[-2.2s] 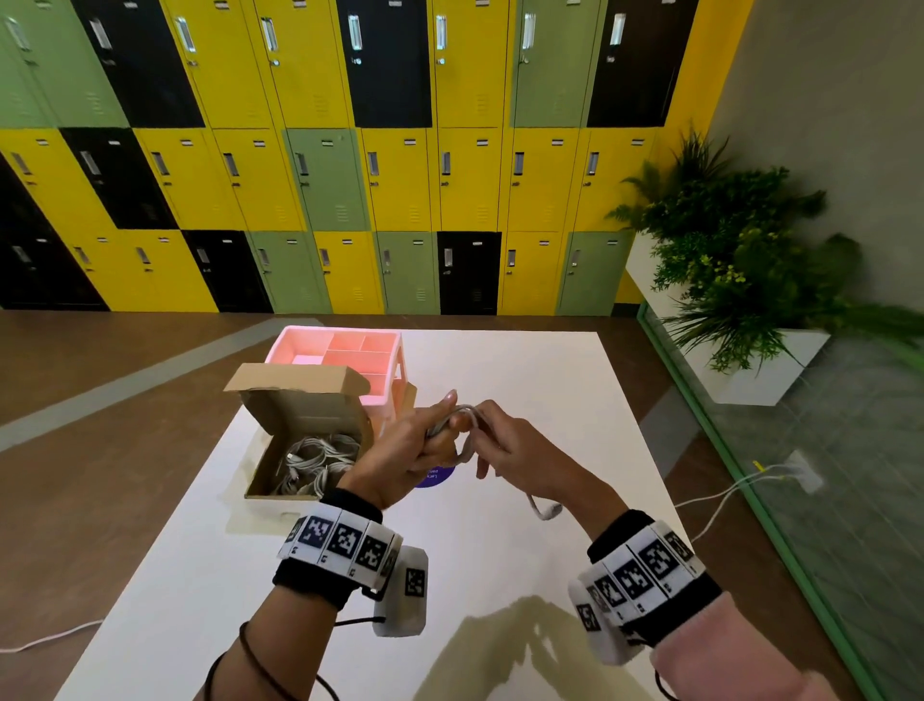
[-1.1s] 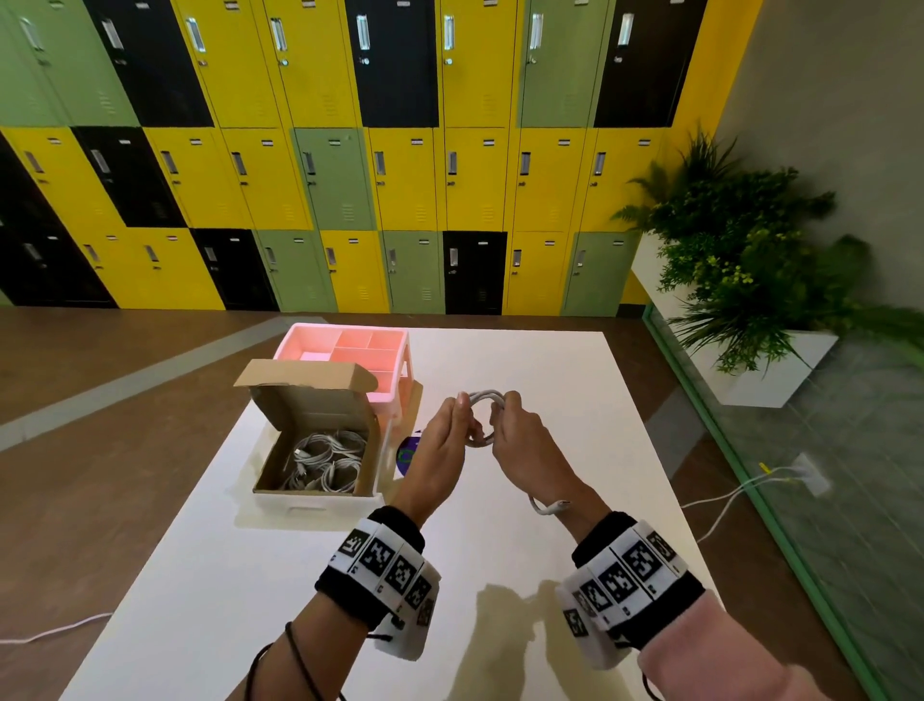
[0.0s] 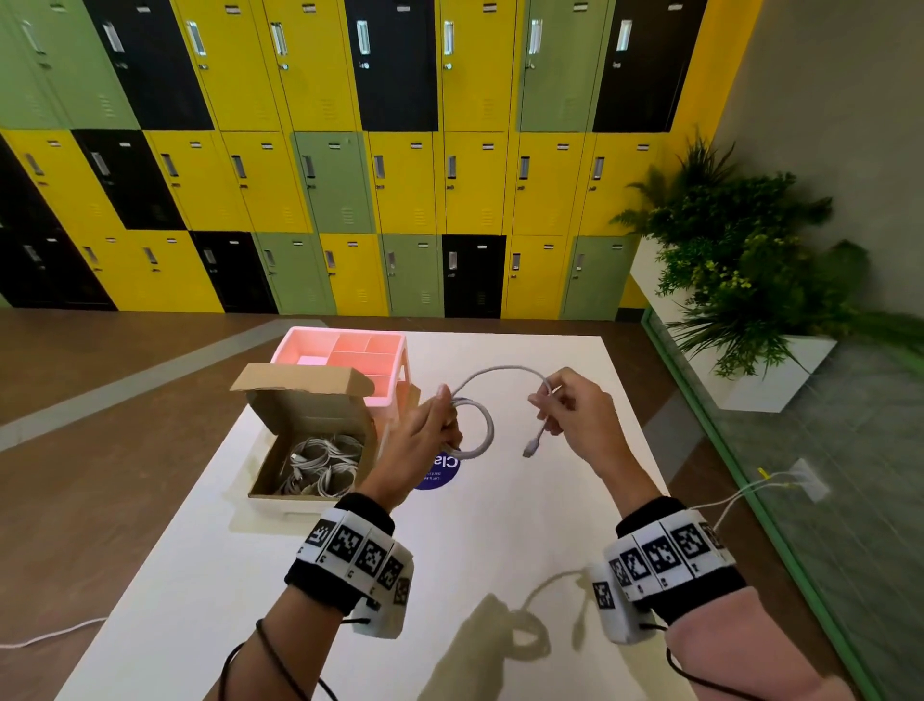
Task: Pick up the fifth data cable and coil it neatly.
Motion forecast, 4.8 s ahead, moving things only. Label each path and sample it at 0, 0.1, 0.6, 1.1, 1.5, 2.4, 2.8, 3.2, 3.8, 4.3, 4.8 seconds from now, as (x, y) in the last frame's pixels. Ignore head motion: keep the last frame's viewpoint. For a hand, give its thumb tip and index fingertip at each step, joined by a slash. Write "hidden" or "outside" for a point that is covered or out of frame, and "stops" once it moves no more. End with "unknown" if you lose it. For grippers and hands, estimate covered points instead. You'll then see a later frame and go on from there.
white data cable: (474, 422) (484, 431) (488, 441) (494, 449) (487, 441) (440, 416) (435, 419) (453, 435) (455, 439) (469, 435) (484, 431)
left hand: (448, 389)/(449, 428) (462, 394)/(456, 433) (472, 404)/(459, 437) (484, 412)/(491, 447) (474, 409)/(480, 448) (417, 389)/(426, 413) (408, 393)/(422, 423) (429, 406)/(448, 410) (446, 421)/(449, 429) (466, 419)/(464, 427) (475, 413)/(471, 426)
right hand: (533, 393)/(542, 397) (538, 385)/(548, 391) (522, 390)/(517, 398) (513, 402)/(490, 416) (474, 446)/(457, 444) (497, 461)/(472, 449) (550, 373)/(525, 380) (542, 373)/(518, 377) (556, 374)/(533, 375) (548, 403)/(532, 399) (495, 427)/(479, 421)

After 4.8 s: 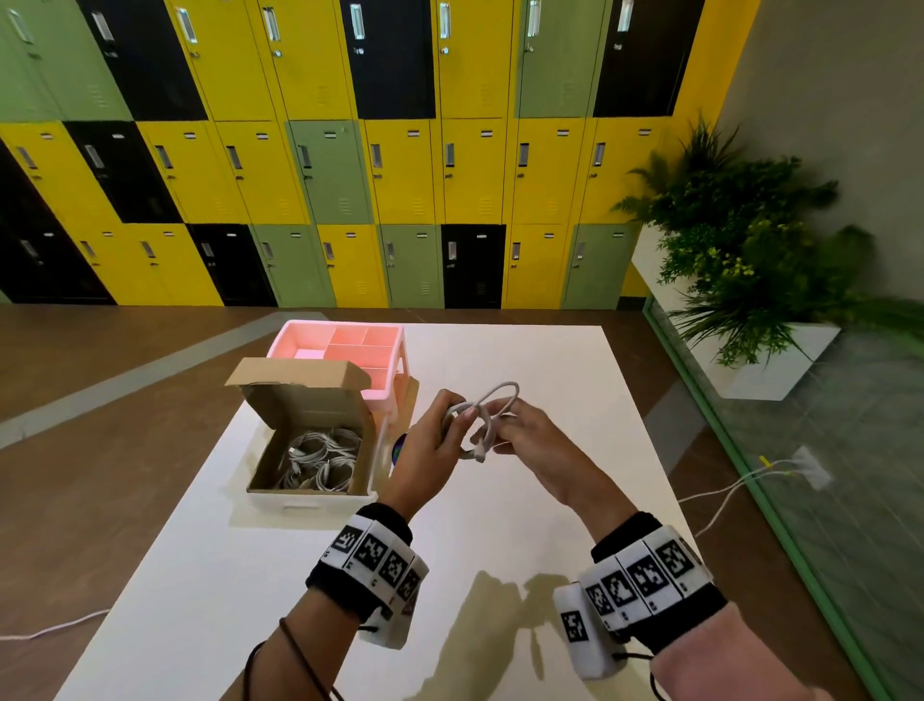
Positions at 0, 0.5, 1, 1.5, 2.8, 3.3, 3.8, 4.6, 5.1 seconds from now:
white data cable: (481, 425) (475, 422) (450, 415) (437, 418) (476, 410) (478, 409) (476, 410) (483, 412) (470, 415)
left hand: (471, 407)/(468, 420) (472, 411)/(470, 419) (448, 394)/(441, 403) (430, 396)/(429, 400) (464, 394)/(477, 401) (463, 394)/(475, 401) (470, 381)/(478, 386) (468, 396)/(479, 395) (454, 398)/(468, 399)
right hand: (492, 421)/(476, 415) (460, 433)/(455, 448) (463, 475)/(474, 393) (461, 489)/(443, 402) (477, 442)/(483, 430) (476, 424)/(486, 401) (478, 418)/(492, 398) (490, 419)/(515, 387) (480, 400)/(486, 403)

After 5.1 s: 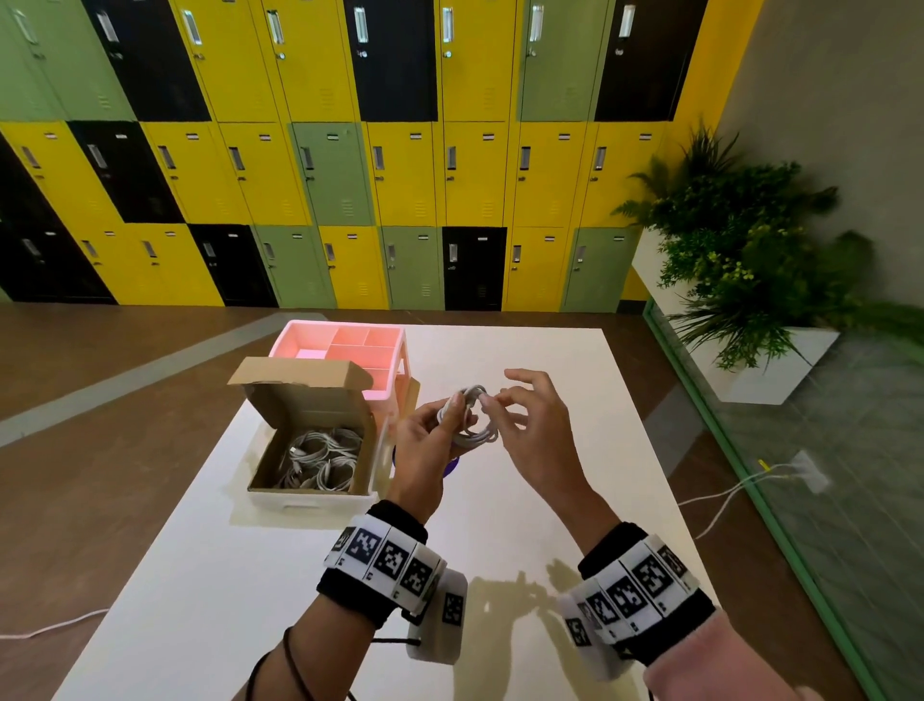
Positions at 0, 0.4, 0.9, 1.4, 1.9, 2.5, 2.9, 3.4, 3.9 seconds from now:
white data cable: (472, 415) (477, 408) (482, 421) (470, 414) (467, 394) (457, 396) (467, 401) (462, 413) (450, 422)
left hand: (456, 398)/(470, 399) (466, 398)/(483, 393) (477, 413)/(476, 419) (456, 413)/(462, 419) (456, 401)/(463, 401) (466, 415)/(472, 414) (472, 422)/(479, 416) (466, 433)/(472, 426) (450, 441)/(453, 435)
right hand: (482, 400)/(488, 403) (479, 409)/(485, 398) (487, 419)/(489, 420) (485, 415)/(483, 411) (477, 417)/(482, 404) (475, 410)/(487, 400) (477, 415)/(483, 407) (463, 426)/(484, 413) (453, 441)/(466, 435)

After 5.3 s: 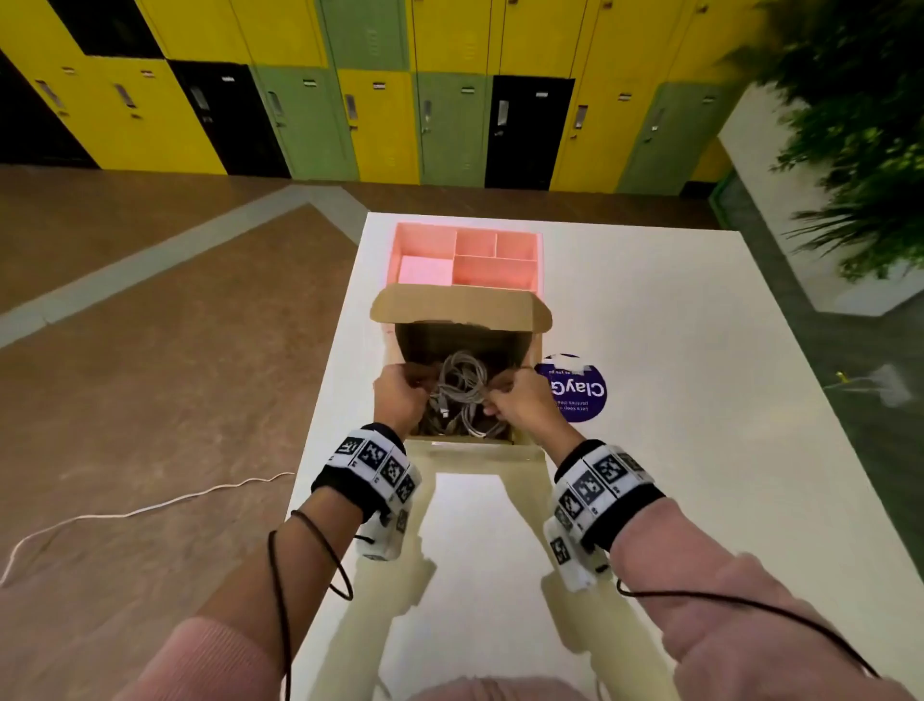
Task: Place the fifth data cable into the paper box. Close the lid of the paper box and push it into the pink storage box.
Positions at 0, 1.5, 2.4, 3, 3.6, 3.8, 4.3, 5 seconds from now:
white data cable: (461, 380) (457, 405) (457, 405) hidden hidden hidden hidden hidden
brown cardboard box: (462, 369) (461, 369) (458, 370) (460, 391) stops
left hand: (423, 388)/(431, 375) (397, 343)/(396, 277) (391, 330)/(408, 283) (407, 456)/(414, 365) (414, 442)/(413, 374) (409, 434)/(412, 376) (391, 431)/(409, 373) (422, 428)/(417, 382)
right hand: (484, 389)/(486, 387) (512, 339)/(515, 281) (534, 337)/(514, 290) (519, 455)/(500, 375) (495, 451)/(513, 376) (499, 439)/(510, 376) (521, 435)/(505, 389) (503, 440)/(500, 393)

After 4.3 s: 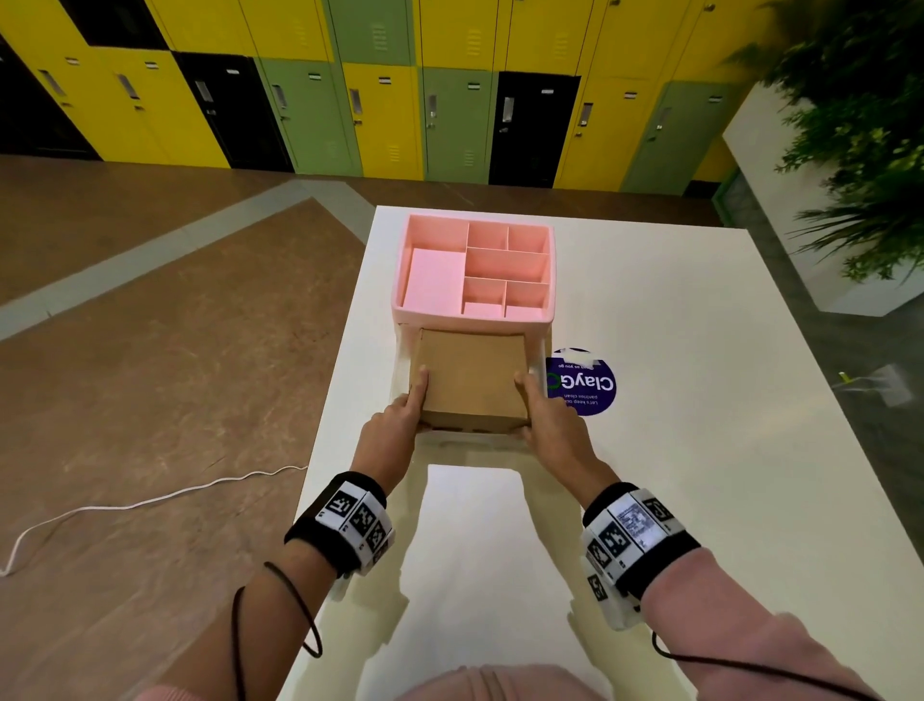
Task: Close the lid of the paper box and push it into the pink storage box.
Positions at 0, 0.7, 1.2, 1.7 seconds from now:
left hand: (405, 422)/(423, 365) (436, 419)/(430, 374) stops

